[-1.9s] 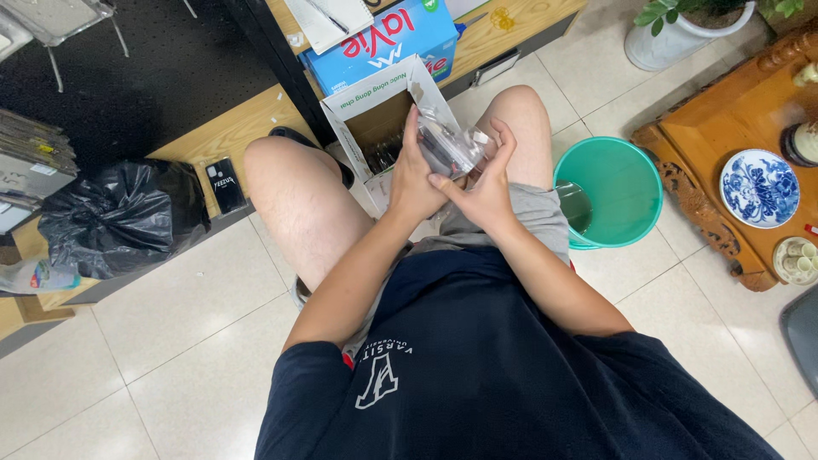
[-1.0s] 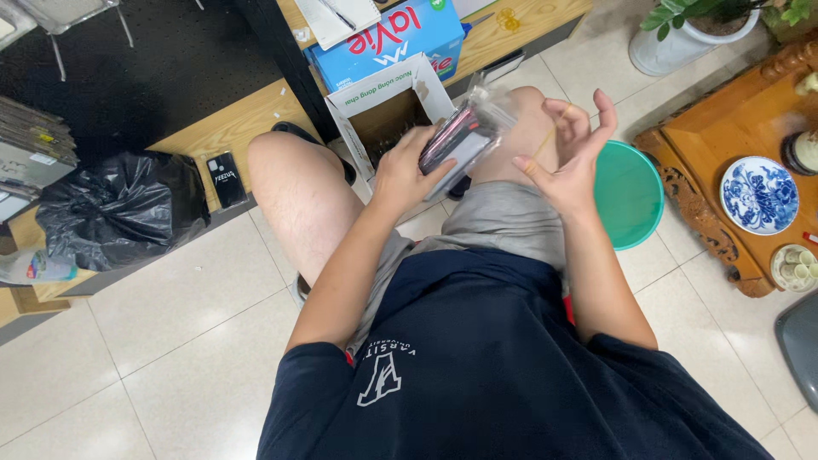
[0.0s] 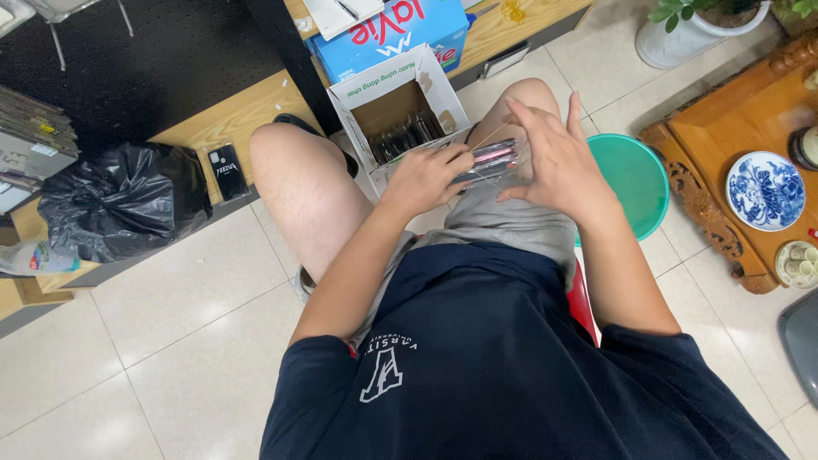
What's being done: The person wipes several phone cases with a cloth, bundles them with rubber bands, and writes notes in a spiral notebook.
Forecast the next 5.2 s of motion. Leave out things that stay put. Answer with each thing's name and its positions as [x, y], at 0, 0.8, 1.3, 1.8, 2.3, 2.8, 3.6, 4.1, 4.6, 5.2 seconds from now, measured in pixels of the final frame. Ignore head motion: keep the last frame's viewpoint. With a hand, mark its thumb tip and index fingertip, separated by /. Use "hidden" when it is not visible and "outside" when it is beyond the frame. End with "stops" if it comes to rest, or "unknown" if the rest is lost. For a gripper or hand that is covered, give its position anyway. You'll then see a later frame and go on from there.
bundle of plastic-wrapped phone cases: [491, 160] [493, 159] [454, 130] [467, 136] [440, 122] [461, 128] [499, 107] [524, 120] [491, 134] [470, 108]
yellow rubber band: [492, 133] [492, 144] [493, 150] [488, 154] [448, 133] [461, 144] [484, 120] [493, 150] [474, 169] [469, 160]
left hand: [468, 181]/[479, 159] [477, 177]/[445, 169] [449, 136]/[413, 134] [458, 146]/[413, 121] [435, 128]/[395, 105] [446, 137]/[421, 110] [454, 158]/[456, 136] [482, 203]/[468, 143] [486, 212]/[478, 148] [475, 198]/[466, 137]
right hand: [503, 208]/[512, 100] [493, 208]/[513, 103] [516, 167]/[521, 180] [524, 167]/[518, 181] [553, 140]/[547, 158] [463, 180]/[470, 153] [526, 165]/[501, 117] [470, 153]/[514, 126] [475, 149]/[496, 109] [498, 112]/[478, 95]

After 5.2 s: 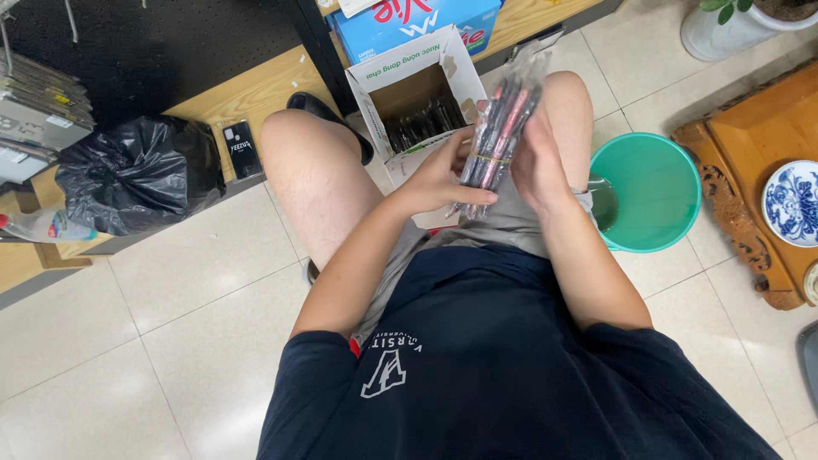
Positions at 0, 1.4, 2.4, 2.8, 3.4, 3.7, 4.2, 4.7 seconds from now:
bundle of plastic-wrapped phone cases: [501, 135] [492, 143] outside outside outside outside outside hidden
white spiral notebook: [362, 5] [362, 5] [362, 5] [362, 5] [362, 5] outside outside [525, 75]
ballpoint pen: outside outside outside outside outside outside outside [566, 172]
white Dasani cardboard box: [417, 106] [417, 106] [403, 44] [391, 21] [390, 26] [391, 30] [423, 35] [464, 98]
left hand: [494, 200]/[489, 132] [462, 158]/[460, 126] [451, 152]/[449, 130] [463, 145]/[457, 123] [452, 139]/[451, 128] [453, 135]/[456, 117] [438, 59]/[427, 87] [484, 79]/[479, 56]
right hand: [526, 110]/[506, 88] [488, 176]/[511, 139] outside outside outside [383, 6]/outside outside [537, 170]/[552, 172]

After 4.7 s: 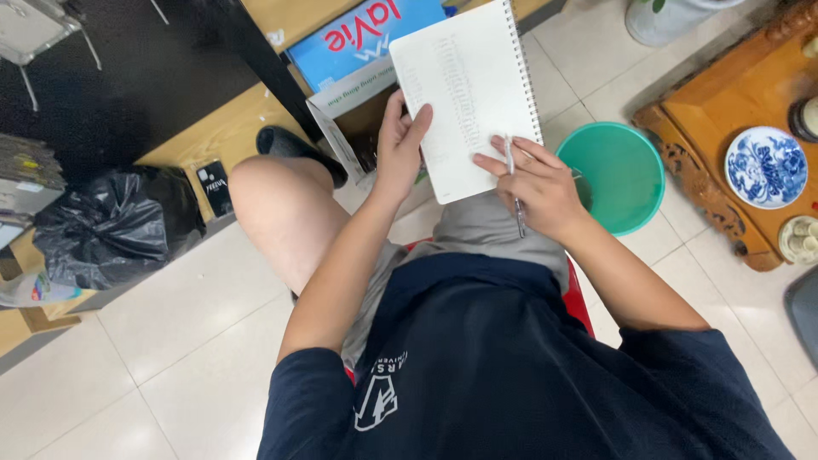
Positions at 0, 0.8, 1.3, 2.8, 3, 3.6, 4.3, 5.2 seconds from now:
white spiral notebook: [467, 100] [501, 177] stops
ballpoint pen: [515, 187] [520, 214] [515, 221] [518, 222] [519, 223] [519, 222] [521, 221] [545, 214]
left hand: [427, 110]/[421, 89] [474, 178]/[469, 166] stops
right hand: [487, 189]/[502, 189] [482, 214]/[489, 218] [480, 218]/[486, 223] [484, 216]/[490, 223] [486, 216]/[491, 223] [486, 215]/[492, 223] [488, 213]/[493, 223] [507, 207]/[514, 215]

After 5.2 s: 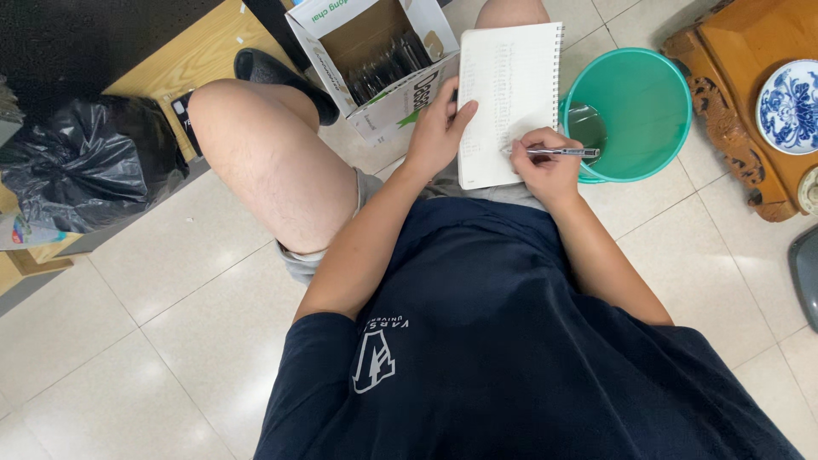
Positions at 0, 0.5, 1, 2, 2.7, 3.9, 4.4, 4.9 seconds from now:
ballpoint pen: [555, 151] [554, 154] [558, 152] [561, 153] [561, 154] [559, 156] [579, 146] [574, 149]
right hand: [513, 142]/[521, 152] [514, 144]/[521, 154] [518, 139]/[526, 149] [518, 142]/[527, 151] [521, 142]/[528, 152] [521, 144]/[528, 153] [538, 133]/[545, 143] [534, 139]/[542, 148]

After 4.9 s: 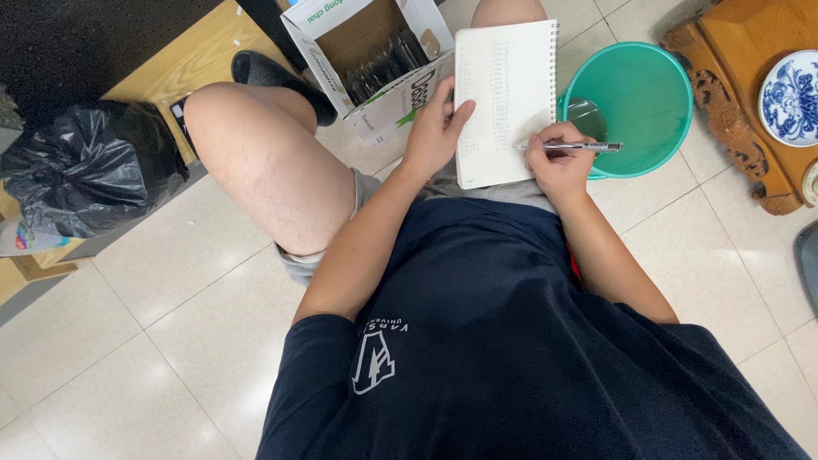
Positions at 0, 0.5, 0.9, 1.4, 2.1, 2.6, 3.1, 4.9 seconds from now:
white spiral notebook: [506, 103] [505, 102] [506, 103] [506, 103] [505, 103] [477, 74] outside outside
ballpoint pen: [571, 146] [566, 146] [564, 146] [564, 146] [582, 137] [592, 61] outside outside
left hand: [471, 103]/[467, 86] [471, 103]/[466, 83] [471, 103]/[467, 84] [471, 103]/[467, 82] [471, 103]/[467, 83] [437, 77]/[432, 62] outside outside
right hand: [532, 136]/[539, 145] [525, 138]/[532, 145] [523, 136]/[531, 145] [524, 138]/[531, 146] [540, 128]/[550, 137] [572, 60]/[581, 48] outside unknown

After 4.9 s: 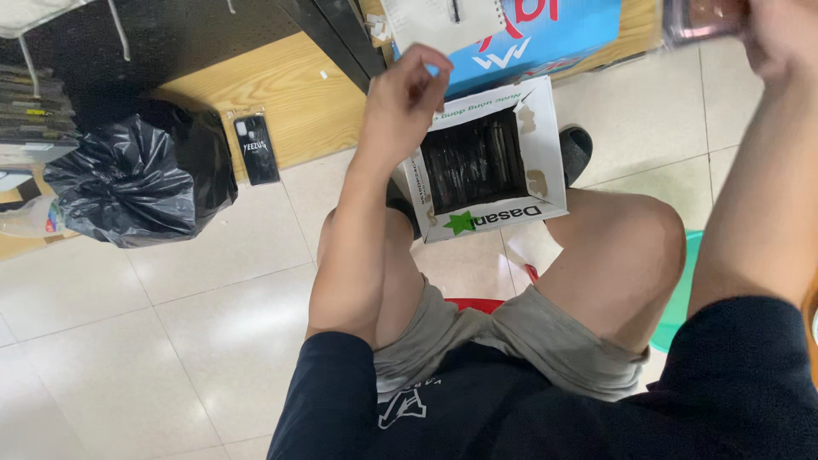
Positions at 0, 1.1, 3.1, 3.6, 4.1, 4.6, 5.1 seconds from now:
white Dasani cardboard box: [479, 160] [489, 171] [478, 172] [474, 168] [470, 170] stops
pink phone case with ring: hidden hidden hidden hidden outside [503, 110] [513, 98]
left hand: [441, 77]/[444, 80] [410, 139]/[415, 128] [528, 115]/[531, 124] [523, 118]/[525, 127] [522, 100]/[524, 97] [510, 71]/[499, 82] [498, 71]/[496, 54]

